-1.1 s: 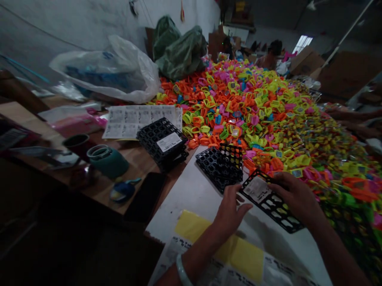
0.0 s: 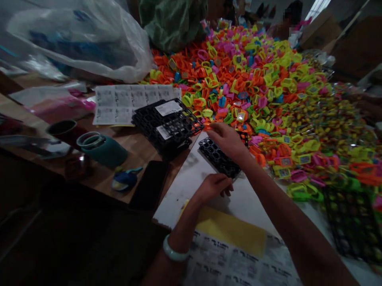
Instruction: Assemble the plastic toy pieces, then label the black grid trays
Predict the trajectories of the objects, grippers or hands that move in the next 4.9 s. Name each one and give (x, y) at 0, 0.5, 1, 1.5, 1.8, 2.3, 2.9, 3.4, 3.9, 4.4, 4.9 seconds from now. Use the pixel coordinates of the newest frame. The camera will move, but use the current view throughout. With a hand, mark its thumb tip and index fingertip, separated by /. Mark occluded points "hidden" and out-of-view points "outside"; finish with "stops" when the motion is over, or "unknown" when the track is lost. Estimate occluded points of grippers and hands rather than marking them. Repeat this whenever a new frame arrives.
label sheet with yellow backing: (239, 256) (248, 263) (241, 264) (240, 263) (241, 262) (241, 261) (232, 259) (237, 265) (237, 264) (242, 267) (240, 263)
white printed label: (276, 246) (276, 246) (271, 243) (271, 243) (271, 241) (270, 241) (264, 240) (263, 244) (262, 244) (265, 243) (264, 241)
left hand: (233, 179)/(233, 189) (256, 210)/(254, 214) (261, 220)/(259, 225) (261, 221)/(259, 225) (260, 221)/(258, 225) (262, 221)/(258, 224) (258, 222)/(261, 223) (264, 236)/(261, 232) (261, 230)/(258, 232) (255, 223)/(254, 228) (256, 222)/(254, 227)
right hand: (208, 134)/(208, 134) (280, 242)/(273, 236) (276, 238)/(267, 227) (275, 235)/(269, 228) (274, 235)/(270, 226) (272, 236)/(270, 228) (290, 251)/(285, 236) (295, 253)/(289, 250) (286, 248)/(289, 252) (271, 242)/(266, 227) (273, 243)/(267, 234)

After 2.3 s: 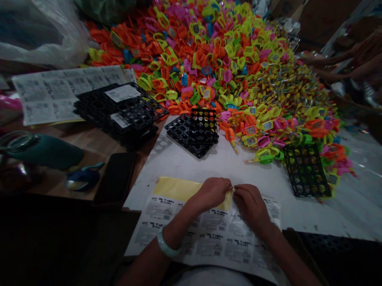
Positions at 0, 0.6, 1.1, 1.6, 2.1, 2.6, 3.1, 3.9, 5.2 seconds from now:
label sheet with yellow backing: (208, 224) (200, 224) (203, 227) (204, 227) (206, 227) (205, 225) (207, 223) (206, 205) (206, 205)
black grid tray: (204, 126) (204, 126) (204, 126) (204, 126) (204, 126) (204, 126) (204, 126) (201, 121) (209, 170)
white printed label: (240, 203) (238, 204) (237, 207) (237, 208) (236, 205) (235, 204) (275, 188) (240, 150) (210, 143)
left hand: (230, 188)/(228, 192) (225, 189)/(229, 190) (231, 199)/(228, 197) (228, 196)/(226, 197) (224, 191)/(224, 195) (224, 190)/(224, 195) (223, 192)/(224, 189) (193, 128)/(202, 117) (195, 173)/(200, 166)
right hand: (237, 198)/(234, 192) (254, 206)/(250, 195) (256, 206)/(252, 205) (250, 204)/(253, 207) (235, 202)/(229, 191) (238, 203)/(231, 196) (277, 177)/(275, 176) (250, 145)/(246, 141) (212, 146)/(220, 135)

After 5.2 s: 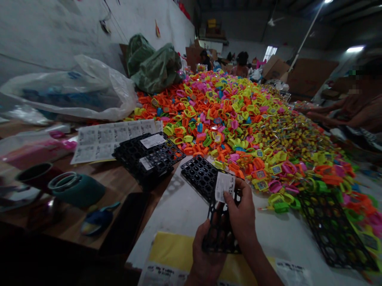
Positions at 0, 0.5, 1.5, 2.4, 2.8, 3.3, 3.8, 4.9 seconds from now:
label sheet with yellow backing: (221, 269) (221, 269) outside outside outside outside outside outside
black grid tray: (224, 218) (224, 220) (157, 148) stops
white printed label: (225, 188) (223, 189) (148, 138) stops
white printed label: (292, 272) (292, 272) (292, 272) (295, 274) (295, 272) (352, 259) (309, 284) (257, 189)
left hand: (210, 221)/(216, 213) (207, 218)/(215, 212) (157, 157)/(153, 148) (264, 249)/(265, 253) (264, 248)/(265, 253) (264, 252)/(265, 254) (263, 250)/(266, 253) (263, 257)/(265, 256)
right hand: (228, 192)/(235, 180) (230, 195)/(222, 182) (239, 251)/(234, 233) (276, 261)/(269, 252) (281, 259)/(277, 259) (350, 253)/(353, 253) (312, 278)/(298, 266) (264, 188)/(267, 183)

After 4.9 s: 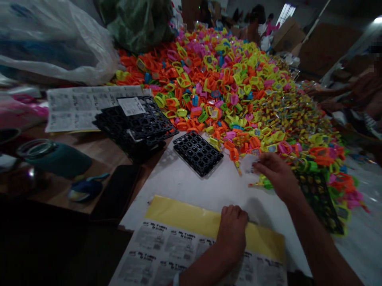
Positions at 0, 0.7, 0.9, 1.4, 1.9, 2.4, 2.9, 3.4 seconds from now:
label sheet with yellow backing: (203, 253) (192, 222) stops
black grid tray: (198, 153) (198, 153) (198, 153) (198, 153) (198, 153) (198, 153) (204, 133) (146, 122)
white printed label: (251, 164) (203, 153) (203, 153) (204, 153) (207, 155) (208, 157) (211, 141) (153, 129)
left hand: (246, 223)/(249, 222) (187, 170)/(192, 166) (189, 163)/(193, 159) (210, 168)/(208, 160) (208, 174)/(208, 162) (209, 181)/(205, 163) (203, 187)/(197, 166) (207, 193)/(205, 179)
right hand: (256, 165)/(261, 160) (209, 152)/(212, 153) (209, 155)/(211, 156) (210, 155)/(211, 156) (221, 152)/(220, 150) (212, 160)/(217, 149) (222, 136)/(226, 138) (199, 147)/(198, 144)

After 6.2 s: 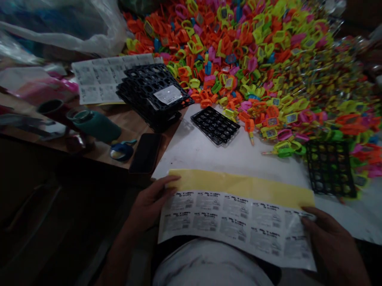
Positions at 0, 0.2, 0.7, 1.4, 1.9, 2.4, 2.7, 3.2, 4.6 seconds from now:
label sheet with yellow backing: (238, 214) (243, 209) (244, 192) (245, 208) (248, 196) (241, 187) (240, 194) (242, 201) (243, 202)
left hand: (177, 192)/(175, 180) (177, 185)/(176, 183) (183, 185)/(183, 179) (199, 172)/(196, 179) (194, 171)/(195, 173) (197, 171)/(199, 166) (199, 174)/(200, 175) (191, 173)/(191, 174) (200, 177)/(200, 180)
right hand: (301, 219)/(302, 208) (307, 210)/(308, 202) (311, 210)/(312, 207) (307, 195)/(312, 195) (220, 200)/(222, 178) (217, 188)/(216, 169) (210, 181)/(209, 172) (212, 183)/(214, 186) (207, 182)/(206, 180)

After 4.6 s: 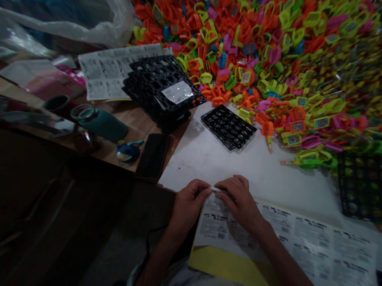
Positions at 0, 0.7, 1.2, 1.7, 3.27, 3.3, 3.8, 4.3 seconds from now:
label sheet with yellow backing: (275, 246) (259, 245) (233, 204) stops
black grid tray: (228, 127) (228, 127) (228, 127) (229, 110) (230, 159) (230, 159) (228, 156) (224, 148)
white printed label: (215, 202) (209, 205) (268, 163) (275, 144) (228, 131) (228, 131) (223, 129) (223, 118)
left hand: (211, 189)/(210, 191) (206, 182)/(206, 186) (220, 161)/(218, 147) (242, 122)/(239, 113) (221, 114)/(226, 129) (222, 114)/(226, 129) (215, 114)/(223, 124) (213, 105)/(216, 121)
right hand: (218, 194)/(217, 192) (224, 207)/(218, 211) (276, 152)/(274, 152) (285, 140)/(283, 139) (225, 130)/(226, 123) (225, 130)/(227, 121) (227, 144)/(226, 121) (210, 160)/(205, 134)

